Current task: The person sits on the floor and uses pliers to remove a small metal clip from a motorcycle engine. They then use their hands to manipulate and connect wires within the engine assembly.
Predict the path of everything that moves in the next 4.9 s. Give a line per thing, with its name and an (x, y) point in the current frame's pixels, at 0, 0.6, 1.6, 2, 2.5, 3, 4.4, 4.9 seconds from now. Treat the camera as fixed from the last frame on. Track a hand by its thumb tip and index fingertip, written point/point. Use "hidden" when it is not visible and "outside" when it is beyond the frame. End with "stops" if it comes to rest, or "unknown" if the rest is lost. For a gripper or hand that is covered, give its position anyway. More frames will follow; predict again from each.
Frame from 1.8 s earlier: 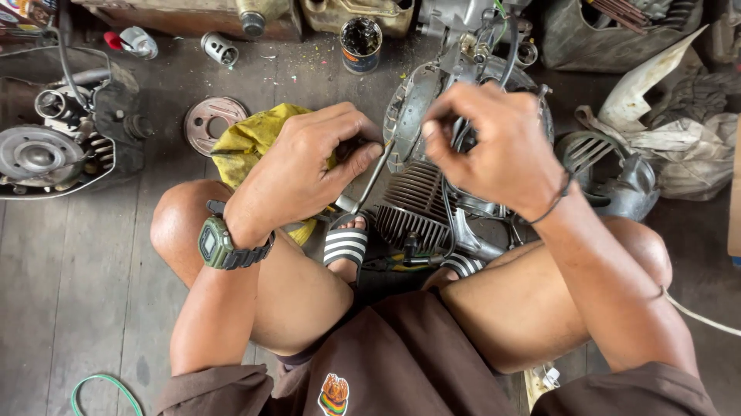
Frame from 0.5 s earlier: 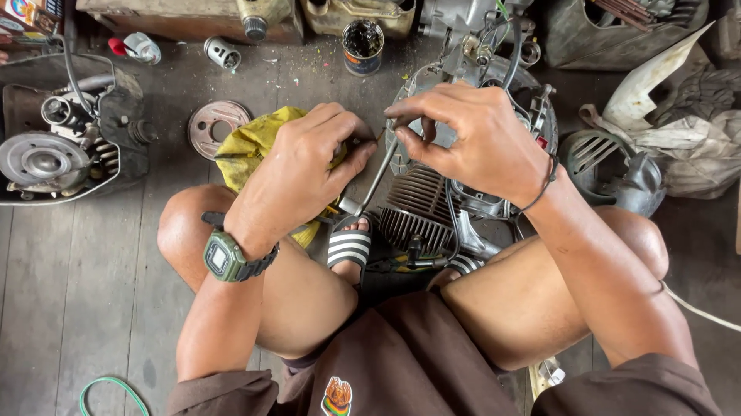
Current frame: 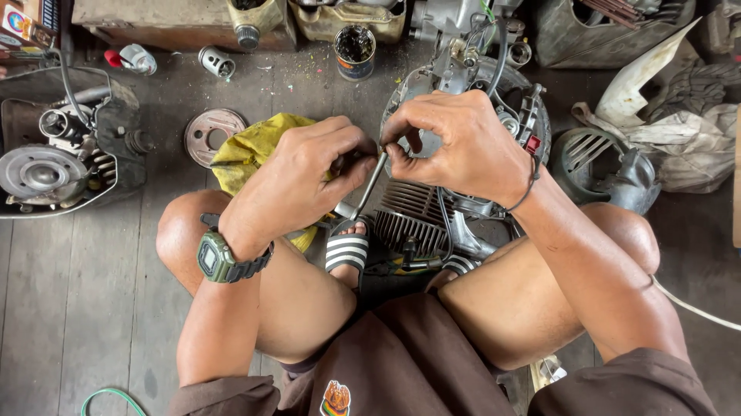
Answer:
short thin yellow wire: hidden hidden hidden (382, 142) (381, 150) (381, 162) (426, 157) (427, 151)
left hand: (365, 168)/(356, 158) (359, 160)/(358, 149) (374, 153)/(375, 141) (372, 155)/(373, 146) (374, 162)/(372, 162) (377, 172)/(369, 180) (413, 169)/(415, 157) (417, 164)/(425, 151)
right hand: (396, 155)/(391, 141) (385, 145)/(399, 131) (397, 137)/(403, 134) (401, 144)/(398, 139) (396, 155)/(391, 141) (389, 166)/(394, 159) (436, 159)/(444, 156) (436, 156)/(447, 148)

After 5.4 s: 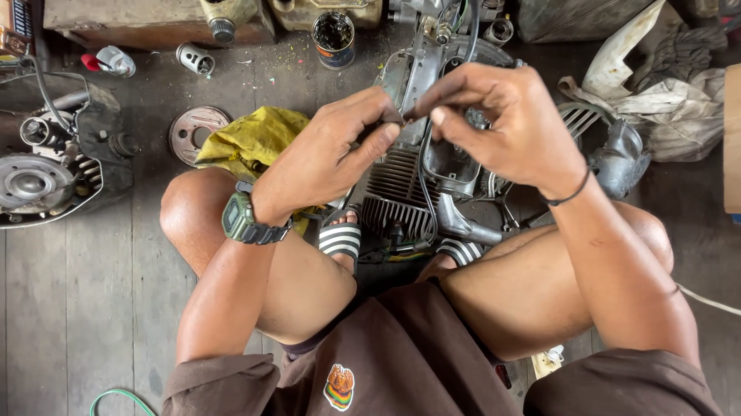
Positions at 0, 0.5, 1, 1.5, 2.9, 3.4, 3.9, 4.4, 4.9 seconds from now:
green and black cutting pliers: hidden hidden hidden hidden (379, 198) (422, 156) stops
short thin yellow wire: (404, 120) (383, 142) (361, 133) (354, 114) (349, 96) (387, 119) (384, 124) (381, 131) (383, 137)
left hand: (395, 130)/(386, 133) (374, 145)/(379, 137) (346, 135)/(336, 129) (348, 115)/(341, 125) (341, 107)/(345, 115) (372, 132)/(382, 140) (367, 138)/(375, 148) (366, 142)/(372, 151) (368, 148)/(372, 157)
right hand: (439, 125)/(426, 105) (403, 138)/(403, 131) (415, 163)/(421, 152) (390, 238)/(389, 220) (381, 220)/(377, 213) (405, 183)/(406, 173) (405, 175)/(403, 160) (410, 177)/(408, 154) (408, 181)/(406, 172)

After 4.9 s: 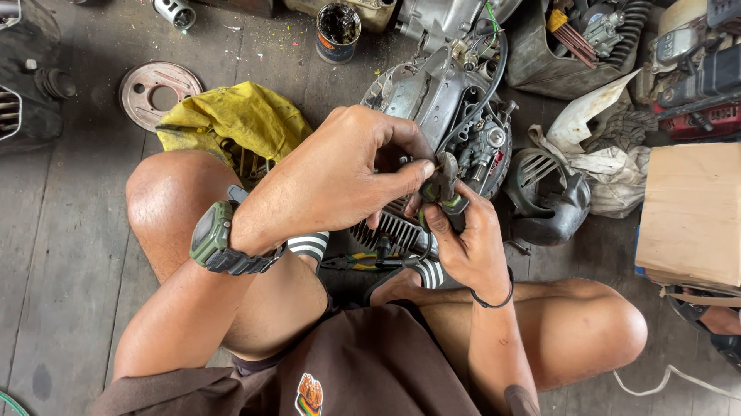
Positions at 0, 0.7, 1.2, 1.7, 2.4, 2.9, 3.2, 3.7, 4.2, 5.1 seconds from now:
green and black cutting pliers: (443, 185) (440, 188) (430, 193) (424, 187) (426, 188) (425, 193) (424, 185) (434, 164) (465, 117) (504, 84)
short thin yellow wire: (434, 168) (430, 172) (419, 177) (416, 168) (419, 170) (417, 176) (409, 167) (402, 142) (392, 136) (384, 103)
left hand: (418, 175)/(414, 183) (412, 179)/(408, 185) (402, 184)/(398, 194) (400, 175)/(396, 185) (402, 176)/(398, 187) (401, 181)/(395, 189) (393, 173)/(390, 182) (391, 145)/(378, 167) (381, 143)/(366, 161) (370, 114)/(368, 106)
right hand: (422, 208)/(420, 198) (405, 211)/(415, 219) (394, 211)/(407, 217) (402, 209)/(402, 213) (402, 207)/(395, 200) (375, 208)/(397, 224) (373, 202)/(391, 213) (400, 174)/(400, 148) (397, 139)/(406, 131) (432, 104)/(427, 83)

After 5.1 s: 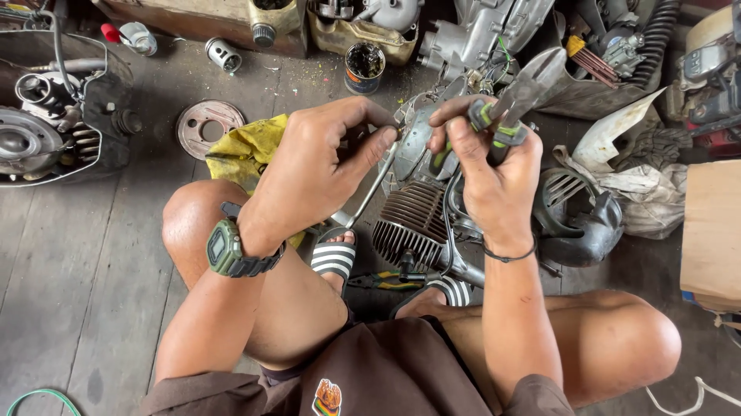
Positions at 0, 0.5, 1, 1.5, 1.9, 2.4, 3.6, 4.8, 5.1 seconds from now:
green and black cutting pliers: (509, 110) (498, 116) (364, 170) hidden hidden hidden hidden hidden hidden
short thin yellow wire: (399, 132) (414, 128) (383, 79) (371, 85) (395, 88) (477, 126) (498, 180) (495, 169) (496, 168)
left hand: (387, 141)/(386, 135) (405, 130)/(397, 153) (377, 80)/(389, 84) (365, 80)/(376, 83) (389, 86)/(398, 86) (474, 123)/(482, 120) (497, 177)/(487, 178) (500, 163)/(497, 164) (497, 162)/(493, 161)
right hand: (444, 130)/(439, 112) (451, 140)/(438, 110) (350, 181)/(348, 181) (328, 239)/(322, 226) (323, 242)/(321, 233) (416, 251)/(407, 239) (512, 176)/(524, 164) (509, 159)/(524, 155) (507, 159)/(519, 154)

